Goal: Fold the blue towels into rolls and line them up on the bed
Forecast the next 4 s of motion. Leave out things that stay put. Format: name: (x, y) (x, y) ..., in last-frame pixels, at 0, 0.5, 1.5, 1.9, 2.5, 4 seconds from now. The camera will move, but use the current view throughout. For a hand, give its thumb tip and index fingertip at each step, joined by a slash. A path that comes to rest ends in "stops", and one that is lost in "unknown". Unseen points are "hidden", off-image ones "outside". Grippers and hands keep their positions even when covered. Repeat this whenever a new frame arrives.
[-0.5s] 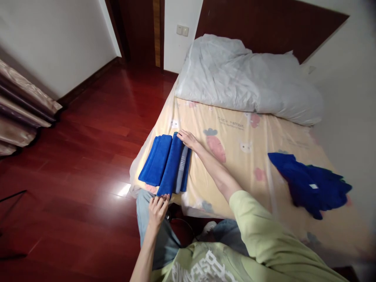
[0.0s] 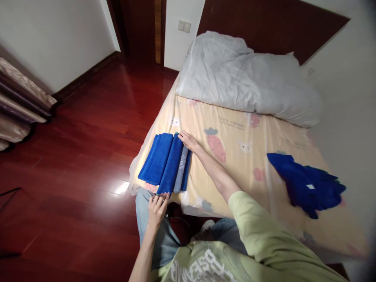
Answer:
blue towel with white tag: (307, 185) (307, 185) (307, 185) (307, 185) (336, 184) (241, 204)
left hand: (165, 200)/(171, 193) (168, 218)/(174, 209) (204, 243)/(212, 244) unknown
right hand: (183, 138)/(177, 139) (206, 159)/(203, 153) unknown

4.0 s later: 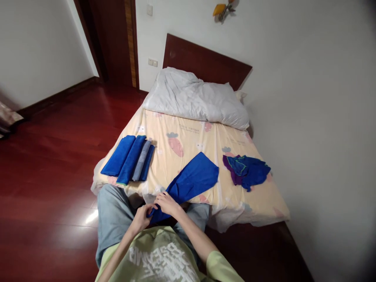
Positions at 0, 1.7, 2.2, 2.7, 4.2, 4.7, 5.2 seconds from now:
blue towel with white tag: (187, 183) (145, 206) (169, 201) (184, 196) (218, 162) (201, 168) (194, 179)
left hand: (150, 217)/(156, 210) (86, 208)/(90, 207) (111, 168)/(110, 169) unknown
right hand: (160, 204)/(154, 205) (204, 190)/(201, 191) (225, 204)/(227, 206) (247, 203)/(249, 207) unknown

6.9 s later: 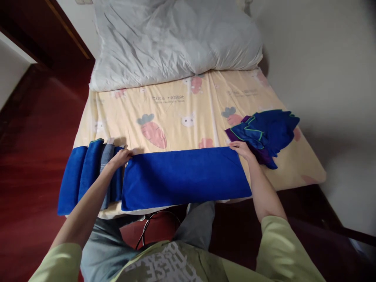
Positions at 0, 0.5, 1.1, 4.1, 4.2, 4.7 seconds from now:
left hand: (131, 158)/(132, 158) (131, 148)/(132, 148) (166, 164)/(163, 154) (176, 271)/(181, 258) outside/(173, 271) (155, 214)/(150, 198)
right hand: (228, 147)/(230, 146) (232, 139)/(230, 138) (202, 153)/(205, 145) unknown

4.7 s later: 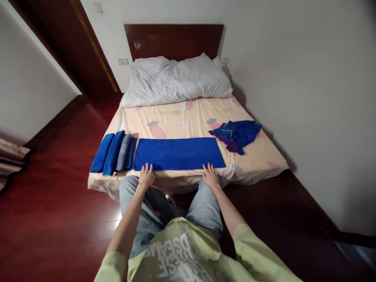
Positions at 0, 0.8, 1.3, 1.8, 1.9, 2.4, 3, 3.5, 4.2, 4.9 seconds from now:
left hand: (154, 175)/(151, 165) (150, 175)/(150, 167) (160, 158)/(157, 150) (156, 152)/(148, 140) (157, 150)/(148, 140) (154, 141)/(147, 137) (150, 167)/(146, 160) (132, 173)/(137, 172) (135, 173)/(139, 171) (162, 202)/(165, 198)
right hand: (203, 172)/(203, 164) (202, 172)/(202, 165) (182, 151)/(185, 145) (204, 139)/(208, 136) (206, 139)/(209, 136) (207, 139)/(210, 136) (202, 159)/(206, 155) (223, 165)/(223, 165) (224, 163)/(225, 164) (179, 173)/(179, 170)

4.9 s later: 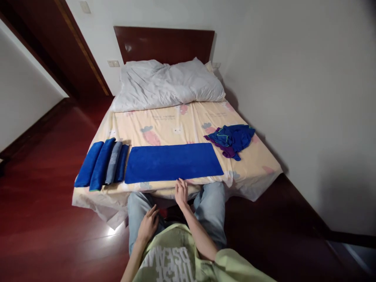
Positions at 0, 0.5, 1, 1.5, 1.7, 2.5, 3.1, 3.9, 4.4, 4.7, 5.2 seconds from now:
blue towel with white tag: (173, 162) (173, 162) (174, 162) (175, 162) (175, 162) (174, 163) (174, 153) (170, 142) (162, 138) (161, 119) (165, 162)
left hand: (157, 217)/(160, 212) (158, 214)/(162, 212) (170, 151)/(170, 153) (175, 147)/(174, 149) (175, 146)/(174, 147) (177, 145)/(176, 146) (171, 123)/(170, 126) (126, 110)/(122, 115) (129, 108)/(127, 112) (125, 118)/(127, 124) (148, 182)/(147, 186)

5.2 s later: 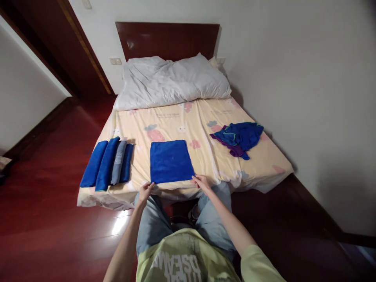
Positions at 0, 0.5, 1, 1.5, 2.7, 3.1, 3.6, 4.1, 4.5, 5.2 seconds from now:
blue towel with white tag: (171, 161) (172, 168) stops
left hand: (155, 182)/(153, 186) (154, 189)/(151, 196) (151, 158)/(151, 160) (154, 147)/(154, 148) (153, 189)/(151, 190) (151, 189)/(151, 191) (151, 189)/(151, 189) (157, 148)/(160, 147) (158, 149)/(159, 150) (156, 147)/(157, 149)
right hand: (191, 176)/(194, 181) (194, 186)/(198, 189) (184, 151)/(189, 155) (186, 145)/(188, 149) (195, 178)/(196, 182) (195, 182)/(196, 185) (196, 182)/(198, 185) (186, 148)/(184, 146) (186, 149)/(183, 148) (186, 145)/(187, 147)

